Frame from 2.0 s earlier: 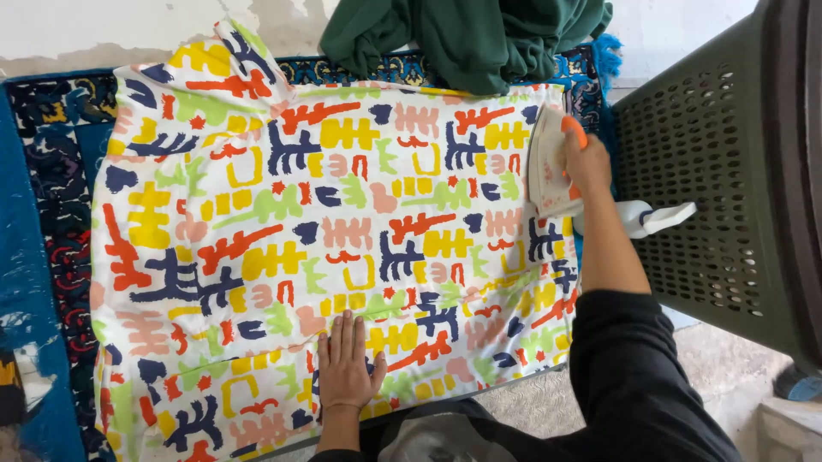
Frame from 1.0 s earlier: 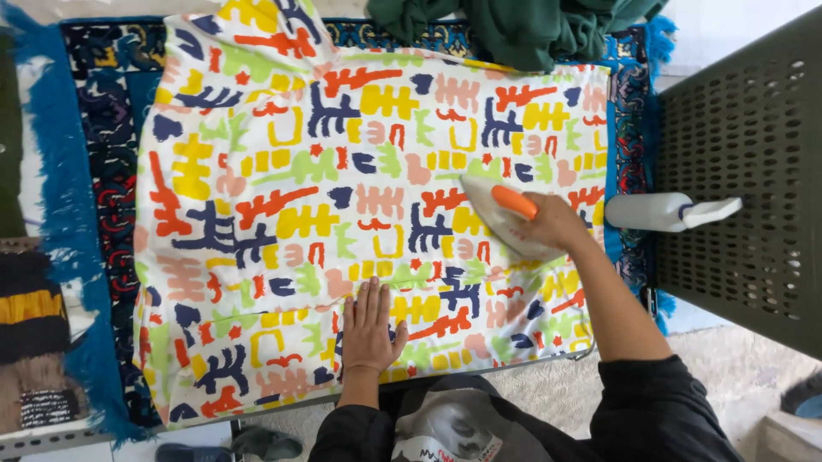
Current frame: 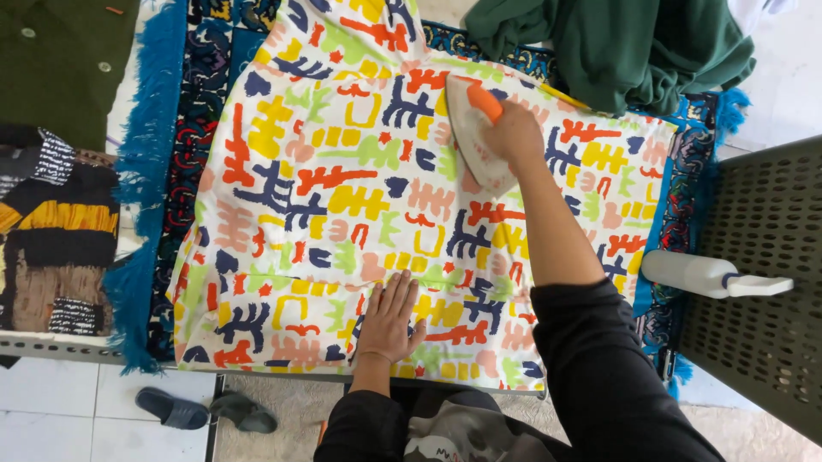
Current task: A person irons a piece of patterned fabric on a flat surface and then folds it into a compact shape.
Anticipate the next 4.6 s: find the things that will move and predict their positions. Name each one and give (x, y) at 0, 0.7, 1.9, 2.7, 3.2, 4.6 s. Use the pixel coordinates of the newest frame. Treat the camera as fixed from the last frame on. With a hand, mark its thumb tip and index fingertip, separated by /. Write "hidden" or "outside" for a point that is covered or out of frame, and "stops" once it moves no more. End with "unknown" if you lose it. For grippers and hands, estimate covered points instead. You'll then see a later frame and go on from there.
colorful patterned white garment: (411, 218) (411, 218) (389, 202) (385, 200) (386, 203) (407, 218)
white iron with orange handle: (483, 132) (419, 137) (310, 188) (279, 177) (287, 137) (300, 233)
left hand: (422, 320)/(418, 281) (421, 324)/(415, 282) (219, 208)/(212, 199) (219, 194)/(226, 192) (225, 198)/(229, 203) (216, 197)/(220, 202)
right hand: (485, 128)/(493, 111) (414, 132)/(427, 111) (313, 200)/(321, 181) (282, 188)/(293, 170) (280, 142)/(301, 127) (300, 253)/(315, 235)

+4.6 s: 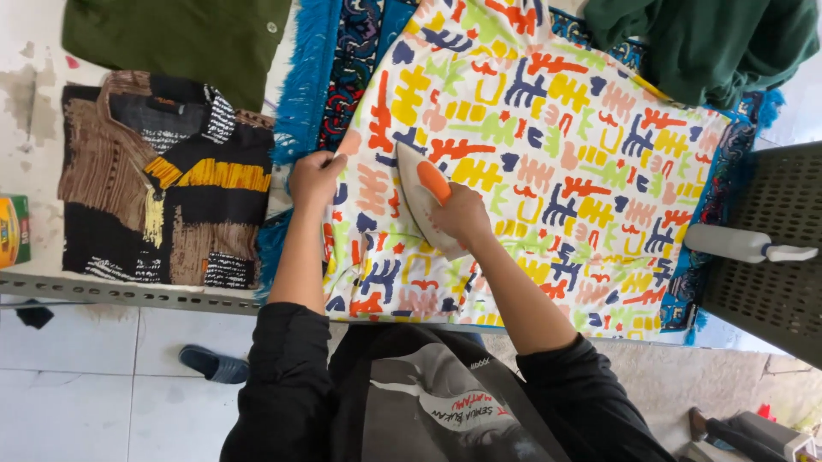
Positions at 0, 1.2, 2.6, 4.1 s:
colorful patterned white garment: (514, 186) (536, 181) (550, 206) (550, 206)
white iron with orange handle: (430, 196) (427, 96) (669, 296) (724, 329)
left hand: (346, 159)/(341, 164) (345, 157)/(340, 160) (492, 307)/(487, 281) (508, 311)/(507, 288)
right hand: (436, 215)/(439, 199) (436, 108)/(437, 93) (676, 302)/(685, 312) (666, 343)/(704, 359)

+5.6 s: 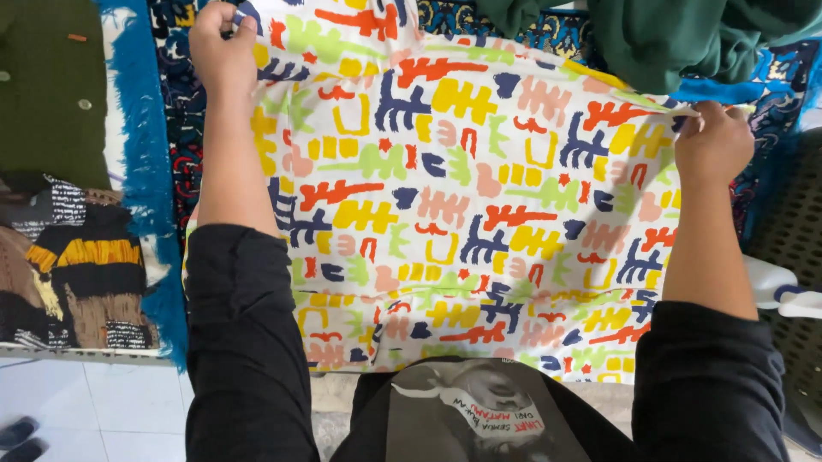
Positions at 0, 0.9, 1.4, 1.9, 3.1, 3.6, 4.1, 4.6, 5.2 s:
colorful patterned white garment: (450, 205) (416, 281) (432, 277) (431, 288) (440, 296) (428, 312) (413, 330) (421, 297) (419, 290)
left hand: (247, 19)/(241, 24) (272, 273)/(254, 270) (164, 163)/(160, 158) (223, 271)/(213, 267) (230, 342)/(219, 329) (223, 354)/(221, 348) (170, 379)/(169, 360) (210, 369)/(205, 361) (222, 382)/(223, 385)
right hand: (695, 110)/(697, 103) (617, 274)/(638, 277) (728, 198)/(744, 166) (642, 282)/(656, 267) (656, 313)/(659, 304) (653, 324)/(655, 316) (661, 327)/(662, 320) (651, 328)/(646, 322) (656, 327)/(648, 318)

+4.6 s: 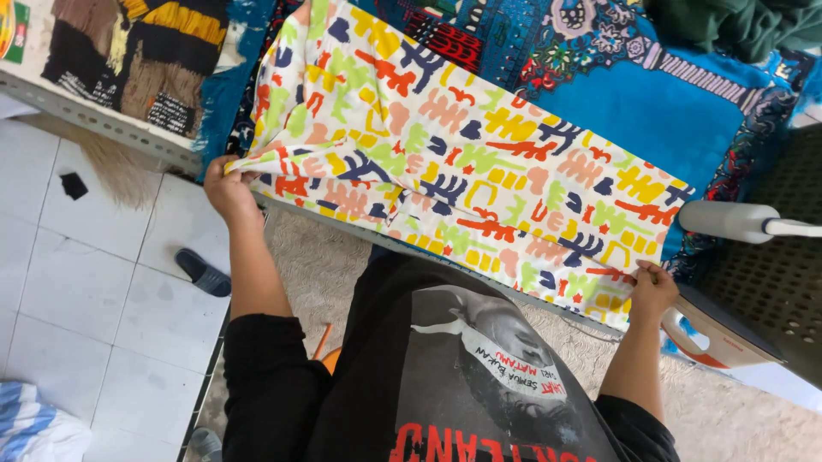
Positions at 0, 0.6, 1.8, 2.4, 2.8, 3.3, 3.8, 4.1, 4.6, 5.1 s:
colorful patterned white garment: (456, 167) (453, 165) (468, 171) (472, 178) (468, 175) (467, 182) (476, 171) (478, 173) (474, 179) (470, 171)
left hand: (238, 171)/(237, 160) (241, 193)/(246, 188) (369, 110)/(365, 89) (327, 9)/outside (324, 6)/outside (311, 3)/outside outside (293, 0)/outside (312, 1)/outside outside
right hand: (642, 269)/(638, 262) (645, 271)/(640, 262) (619, 214)/(655, 205) (642, 168)/(676, 165) stops

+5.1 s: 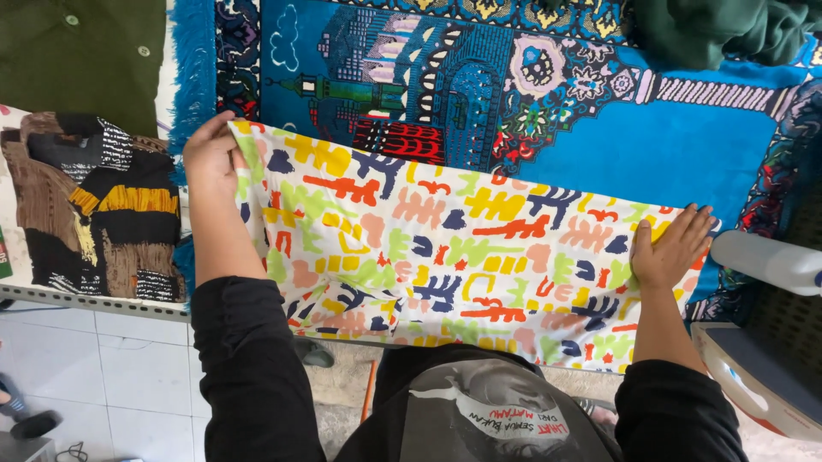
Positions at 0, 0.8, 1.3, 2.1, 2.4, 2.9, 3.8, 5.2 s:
left hand: (242, 138)/(234, 113) (331, 175)/(295, 145) (324, 167)/(284, 135) (353, 169)/(341, 140) (305, 148)/(277, 127) (401, 178)/(373, 139) (310, 143)/(294, 117) (338, 146)/(289, 118)
right hand: (650, 220)/(696, 203) (648, 220)/(694, 205) (642, 222)/(694, 205) (628, 219)/(649, 192) (656, 223)/(696, 205) (654, 224)/(695, 205) (656, 225)/(697, 206) (492, 200)/(520, 165)

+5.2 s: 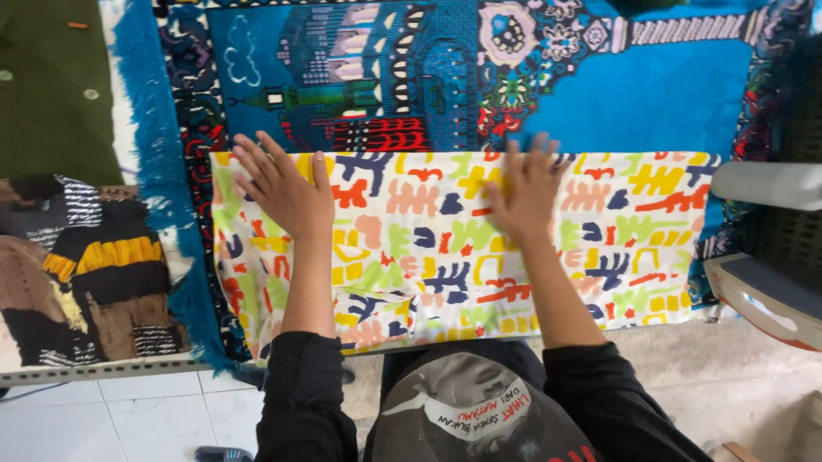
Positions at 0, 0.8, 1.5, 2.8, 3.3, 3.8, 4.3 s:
white spray bottle: (768, 185) (768, 185) (768, 185) (586, 353) (608, 358) (509, 377) (437, 379)
left hand: (319, 152)/(261, 133) (384, 171)/(359, 136) (441, 220)/(422, 181) (380, 325)/(361, 298) (335, 341)/(317, 313) (317, 347)/(305, 321) (311, 356)/(301, 331)
right hand: (488, 178)/(510, 136) (650, 168)/(680, 141) (753, 210)/(820, 221) (567, 338)/(582, 315) (621, 334)/(631, 328) (500, 362)/(509, 348) (420, 369)/(422, 360)

